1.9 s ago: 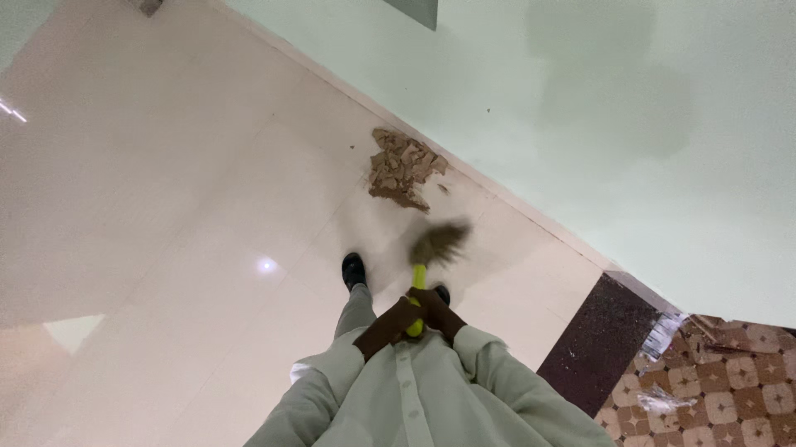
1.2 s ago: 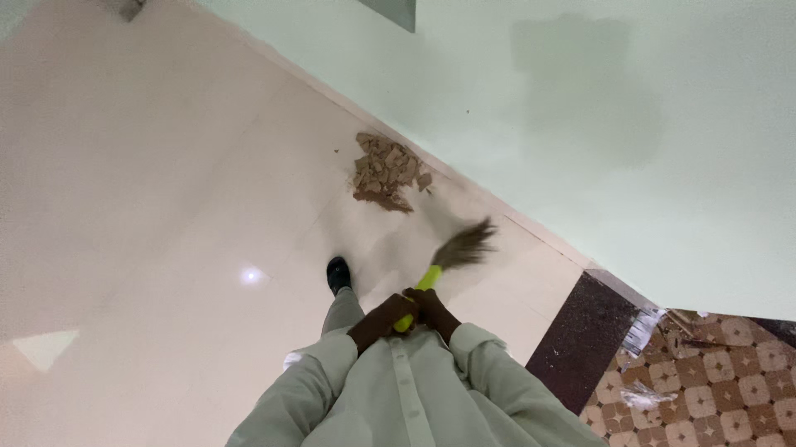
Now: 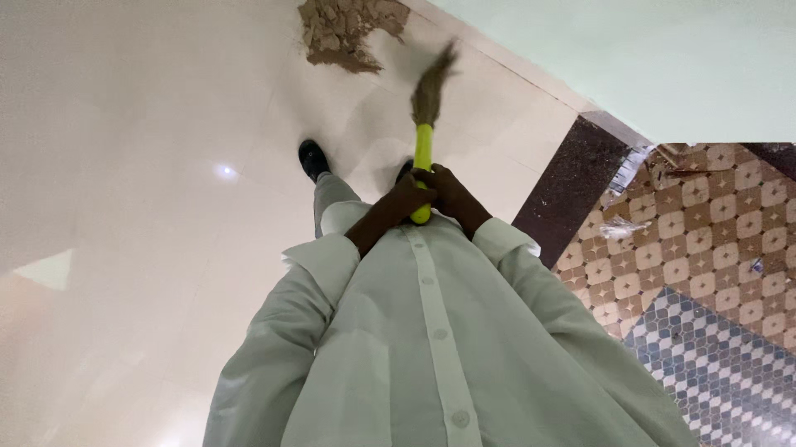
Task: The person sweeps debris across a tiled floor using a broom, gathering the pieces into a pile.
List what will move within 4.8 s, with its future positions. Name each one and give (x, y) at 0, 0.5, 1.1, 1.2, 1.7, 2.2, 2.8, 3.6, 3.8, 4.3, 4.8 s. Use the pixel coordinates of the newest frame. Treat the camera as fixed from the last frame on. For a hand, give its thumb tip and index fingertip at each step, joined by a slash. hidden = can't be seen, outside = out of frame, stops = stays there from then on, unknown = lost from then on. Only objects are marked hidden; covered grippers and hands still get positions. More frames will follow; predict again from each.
grass broom with yellow-green handle: (425, 127) (425, 125) (371, 96) (355, 93) (307, 159) (206, 108) (258, 103) (260, 99) (237, 78) (228, 100) (215, 53)
left hand: (437, 193)/(428, 178) (423, 196)/(410, 178) (417, 200)/(393, 179) (415, 196)/(391, 178) (371, 165)/(386, 182) (294, 132)/(292, 139) (299, 150)/(292, 148) (289, 144)/(298, 150) (277, 143)/(282, 144) (272, 128)/(278, 131) (269, 124)/(270, 118)
right hand: (422, 192)/(414, 173) (403, 168)/(402, 177) (386, 180)/(392, 161) (386, 185)/(392, 149) (370, 202)/(378, 188) (307, 179)/(307, 162) (277, 176)/(282, 183) (275, 166)/(279, 167) (261, 159)/(263, 161) (270, 144)/(277, 158) (264, 139)/(267, 140)

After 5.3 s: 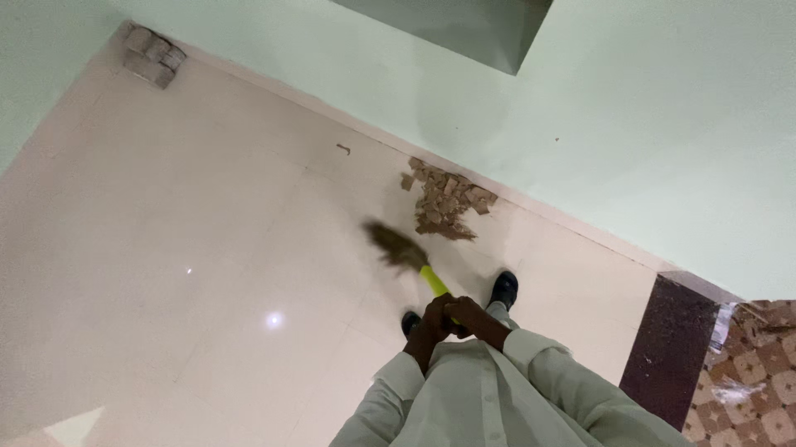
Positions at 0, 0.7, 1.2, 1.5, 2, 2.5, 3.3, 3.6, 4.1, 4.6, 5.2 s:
grass broom with yellow-green handle: (424, 268) (424, 284) (447, 242) (430, 258) (437, 256) (406, 273) (415, 273) (476, 275) (470, 258) (498, 273) (460, 257)
pile of brown cardboard scraps: (445, 199) (445, 199) (452, 194) (448, 196) (449, 196) (457, 197) (457, 197) (461, 192) (461, 190) (460, 188) (460, 181)
left hand: (463, 313)/(461, 301) (476, 299)/(486, 303) (480, 302)/(476, 302) (468, 303)/(467, 307) (472, 305)/(471, 309) (467, 300)/(468, 307) (479, 320)/(480, 308) (500, 314)/(505, 310) (484, 308)/(486, 304) (483, 340)/(476, 323) (475, 325)/(469, 312)
right hand: (450, 321)/(446, 322) (467, 310)/(470, 318) (466, 314)/(471, 324) (458, 318)/(460, 329) (458, 318)/(460, 328) (454, 320)/(459, 325) (468, 318)/(476, 321) (480, 316)/(484, 323) (469, 317)/(474, 327) (470, 305)/(465, 316) (449, 291)/(448, 296)

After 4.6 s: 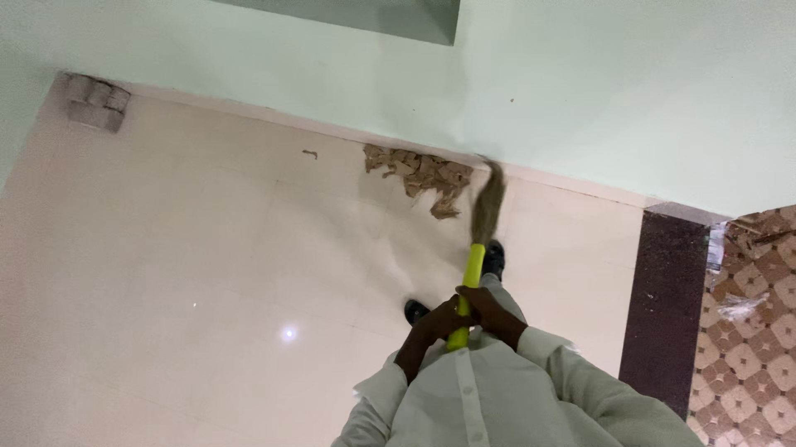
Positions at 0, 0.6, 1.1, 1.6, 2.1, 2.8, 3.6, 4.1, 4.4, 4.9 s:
grass broom with yellow-green handle: (478, 248) (438, 241) (472, 262) (435, 244) (473, 267) (397, 214) (417, 225) (360, 187) (370, 208) (357, 187)
pile of brown cardboard scraps: (423, 173) (421, 165) (420, 168) (417, 172) (415, 167) (398, 142) (407, 143) (397, 128) (393, 128) (394, 135)
left hand: (474, 319)/(466, 302) (464, 305)/(458, 292) (463, 317)/(460, 309) (455, 314)/(440, 299) (454, 313)/(455, 304) (391, 278)/(390, 265) (386, 261)/(386, 263) (330, 231)/(335, 231) (320, 247)/(329, 236) (320, 224)/(325, 226)
right hand: (456, 286)/(455, 297) (434, 277)/(435, 281) (444, 292)/(442, 300) (429, 291)/(434, 288) (441, 285)/(438, 295) (372, 249)/(375, 258) (379, 234)/(376, 239) (326, 205)/(325, 212) (324, 215)/(323, 225) (320, 198)/(315, 208)

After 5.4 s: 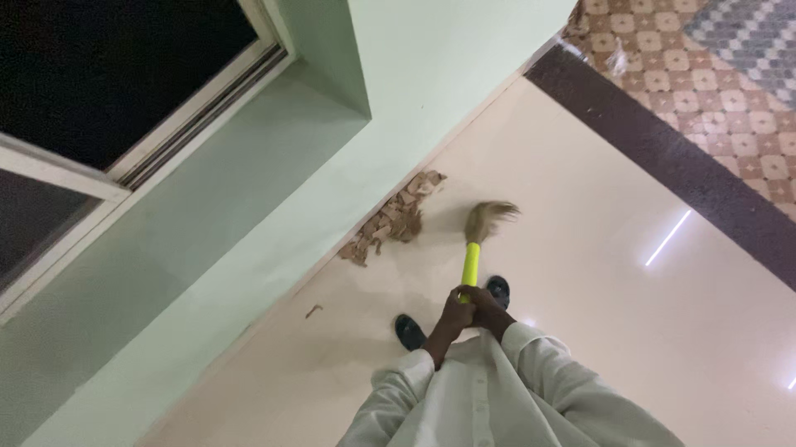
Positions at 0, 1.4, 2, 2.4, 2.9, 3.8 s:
grass broom with yellow-green handle: (473, 248) (445, 295) (466, 276) (450, 281) (462, 292) (445, 304)
left hand: (481, 303)/(468, 283) (472, 346)/(477, 341) (466, 350)/(463, 341) (475, 344)/(472, 340) (465, 347)/(462, 340) (456, 354)/(453, 352)
right hand: (458, 283)/(454, 290) (444, 334)/(441, 326) (443, 338)/(435, 317) (445, 344)/(435, 327) (448, 349)/(434, 321) (428, 354)/(432, 346)

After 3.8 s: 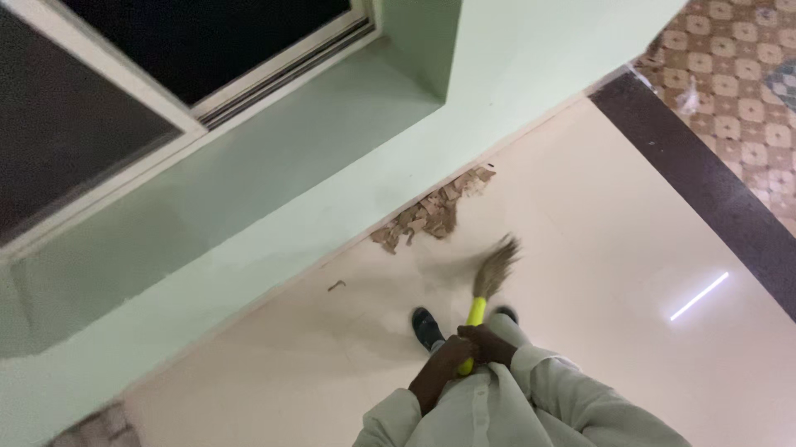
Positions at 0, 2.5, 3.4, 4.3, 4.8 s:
grass broom with yellow-green handle: (480, 299) (338, 387) (373, 357) (405, 339) (432, 311)
pile of brown cardboard scraps: (430, 211) (430, 211) (430, 211) (430, 211) (450, 228)
left hand: (483, 351)/(479, 348) (404, 399)/(399, 387) (424, 375)/(426, 377) (455, 375)/(453, 376) (464, 371)/(452, 352)
right hand: (454, 345)/(459, 338) (400, 414)/(408, 415) (424, 403)/(431, 410) (443, 394)/(449, 402) (452, 394)/(455, 393)

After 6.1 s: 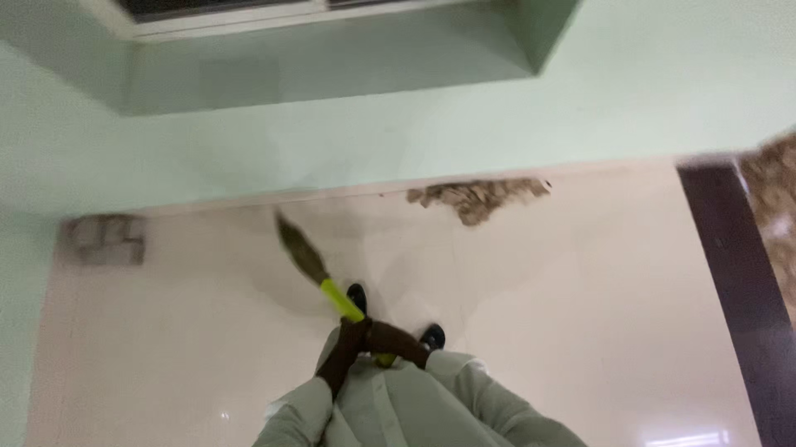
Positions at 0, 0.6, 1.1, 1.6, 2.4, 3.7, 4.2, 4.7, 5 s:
grass broom with yellow-green handle: (327, 284) (355, 291) (228, 327) (264, 323) (201, 302) (334, 213) (343, 212) (390, 224) (385, 228)
pile of brown cardboard scraps: (476, 197) (476, 197) (476, 197) (476, 197) (476, 197) (476, 197) (430, 151) (451, 160) (451, 160)
left hand: (379, 319)/(374, 321) (380, 333)/(367, 324) (284, 342)/(297, 347) (300, 366)/(306, 355) (270, 303)/(283, 296) (315, 266)/(328, 271) (327, 268)/(326, 270) (344, 270)/(351, 268) (347, 278)/(354, 273)
right hand: (361, 345)/(357, 343) (347, 354)/(345, 352) (265, 367)/(266, 369) (273, 380)/(277, 380) (243, 321)/(248, 320) (296, 253)/(299, 254) (296, 258)/(305, 253) (325, 261)/(340, 261) (326, 268)/(346, 267)

